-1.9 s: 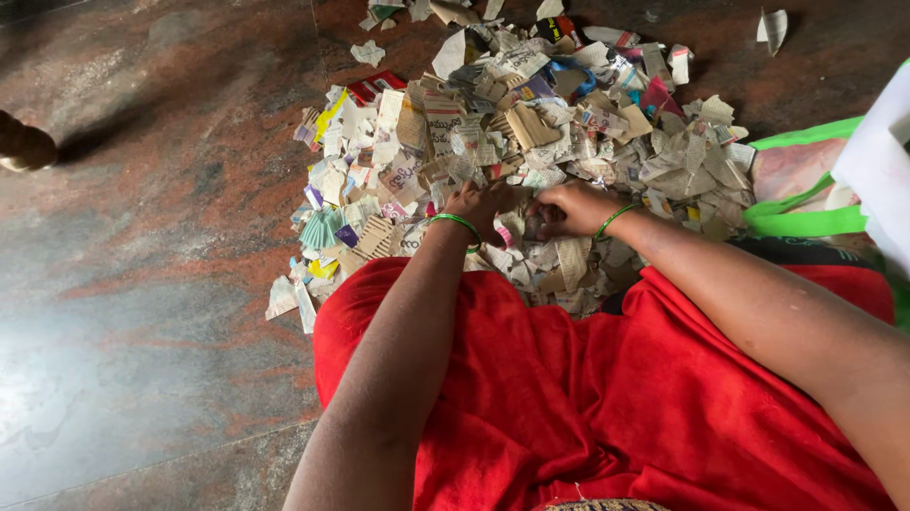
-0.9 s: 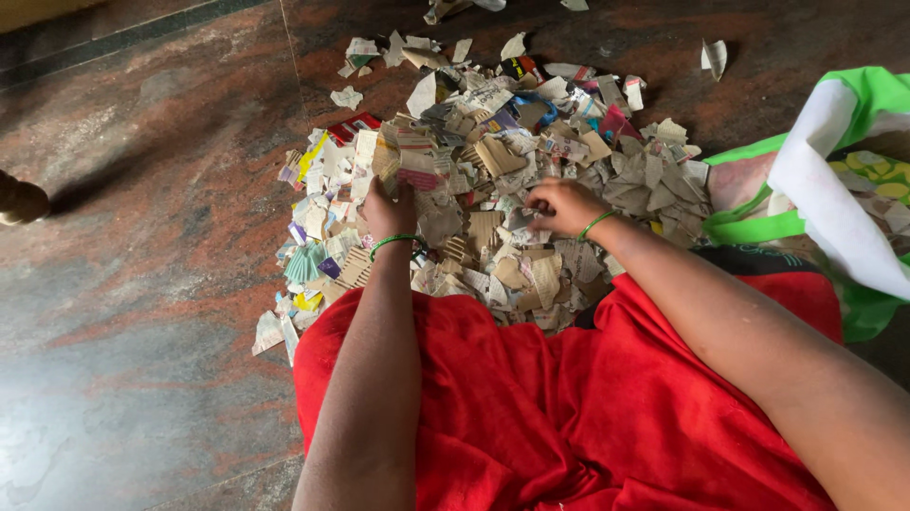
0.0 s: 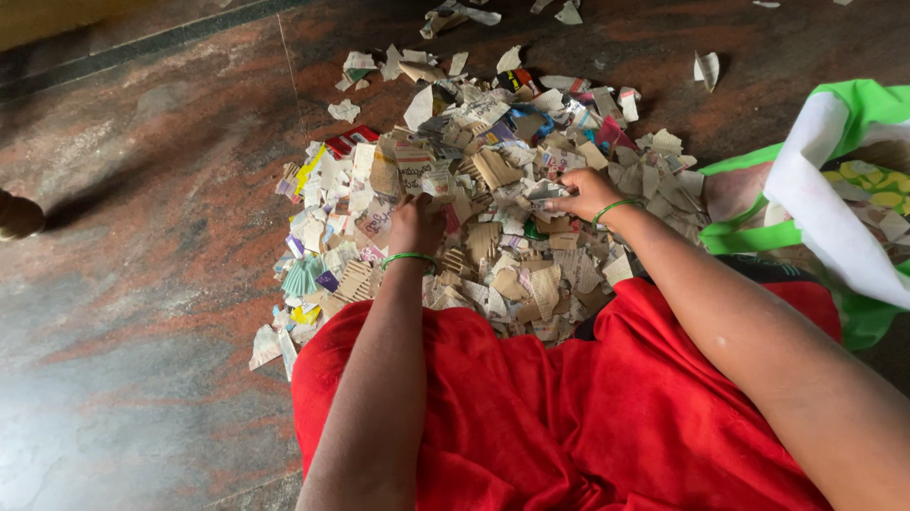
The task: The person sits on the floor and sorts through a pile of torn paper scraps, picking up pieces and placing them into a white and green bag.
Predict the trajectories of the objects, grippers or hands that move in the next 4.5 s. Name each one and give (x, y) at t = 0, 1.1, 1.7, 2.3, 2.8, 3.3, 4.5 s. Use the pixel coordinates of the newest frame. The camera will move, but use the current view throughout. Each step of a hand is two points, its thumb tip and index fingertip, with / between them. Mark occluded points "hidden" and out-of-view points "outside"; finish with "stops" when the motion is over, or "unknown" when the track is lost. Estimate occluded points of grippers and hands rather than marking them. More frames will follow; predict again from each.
pink and brown paper scraps: (444, 207) (412, 193) (740, 101) hidden hidden hidden hidden
crumpled newspaper scraps: (546, 196) (537, 172) (883, 110) hidden hidden hidden hidden
left hand: (443, 214)/(433, 199) (409, 196)/(395, 181) (735, 116)/(718, 99) (636, 151)/(630, 139) (456, 248)/(452, 223) (484, 290)/(476, 220) (491, 246)/(458, 203)
right hand: (548, 204)/(552, 197) (542, 182)/(551, 183) (894, 120)/(883, 125) (851, 136)/(864, 110) (587, 213)/(578, 204) (544, 308)/(505, 267) (538, 190)/(552, 189)

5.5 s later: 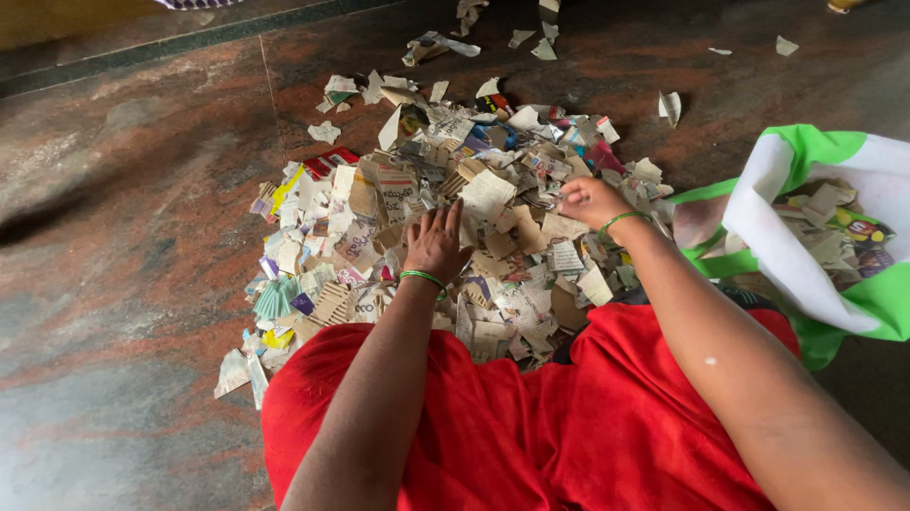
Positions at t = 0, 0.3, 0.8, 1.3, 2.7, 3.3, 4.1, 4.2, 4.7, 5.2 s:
cream cardboard scraps: (564, 226) (559, 224) (530, 231) (529, 222) (536, 208) (876, 114) hidden hidden hidden hidden
grayish paper scraps: hidden hidden (476, 231) (475, 220) (466, 214) (689, 120) hidden hidden hidden hidden
left hand: (471, 250)/(456, 196) (476, 249)/(466, 205) (477, 251)/(465, 214) (480, 234)/(465, 206) (458, 226)/(443, 203) (672, 136)/(656, 129) (541, 177)/(537, 172) (482, 194)/(480, 188) (464, 227)/(456, 216) (477, 239)/(463, 215)
right hand: (560, 210)/(562, 194) (561, 229)/(558, 208) (530, 239)/(529, 215) (523, 227)/(519, 204) (533, 211)/(540, 198) (854, 116)/(874, 98) (661, 141)/(673, 145) (587, 177)/(596, 175) (523, 211)/(527, 188) (514, 215)/(514, 211)

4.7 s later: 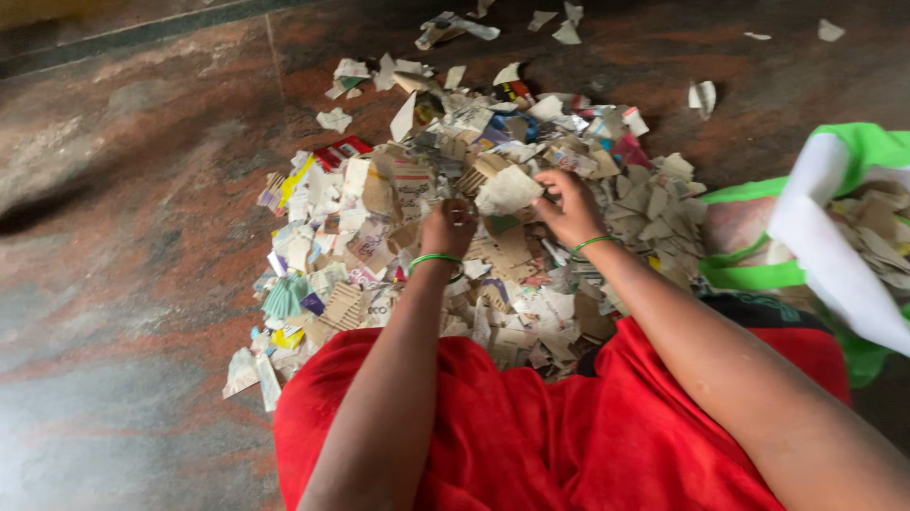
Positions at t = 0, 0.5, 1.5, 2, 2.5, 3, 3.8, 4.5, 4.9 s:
off-white printed paper piece: (508, 192) (512, 193) (551, 190) (552, 193) (586, 160) outside hidden hidden hidden
green and brown cardboard scraps: (505, 238) (505, 238) (505, 238) (512, 253) (485, 204) (852, 156) hidden hidden hidden
left hand: (474, 218)/(466, 206) (487, 230)/(473, 205) (515, 269)/(490, 210) (510, 270)/(496, 235) (483, 204)/(478, 207) (843, 146)/(774, 130) (412, 185)/(386, 164) (421, 215)/(375, 183) (404, 207)/(356, 180)
right hand: (535, 202)/(540, 178) (526, 206)/(526, 202) (560, 193)/(557, 182) (558, 196)/(556, 183) (593, 162)/(590, 151) outside (612, 175)/(624, 160) (577, 196)/(591, 194) (537, 218)/(540, 195)

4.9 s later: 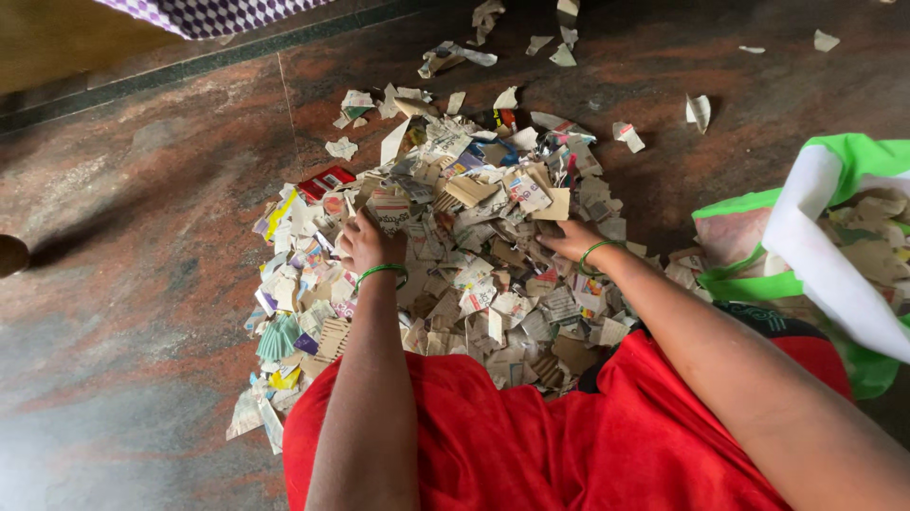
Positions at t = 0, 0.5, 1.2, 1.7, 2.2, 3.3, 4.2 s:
white paper scraps: hidden hidden (554, 211) (599, 199) (570, 224) (592, 225) outside
brown corrugated cardboard scraps: hidden hidden hidden hidden (436, 216) (439, 224) (778, 187)
left hand: (407, 234)/(360, 210) (454, 247)/(452, 225) (493, 242)/(506, 229) (430, 216)/(422, 201) (453, 246)/(421, 204) (448, 248)/(426, 206) (770, 187)/(746, 136)
right hand: (539, 240)/(542, 217) (580, 232)/(580, 208) (563, 212)/(569, 210) (616, 189)/(618, 186) (561, 281)/(567, 223) (588, 230)/(591, 227) outside

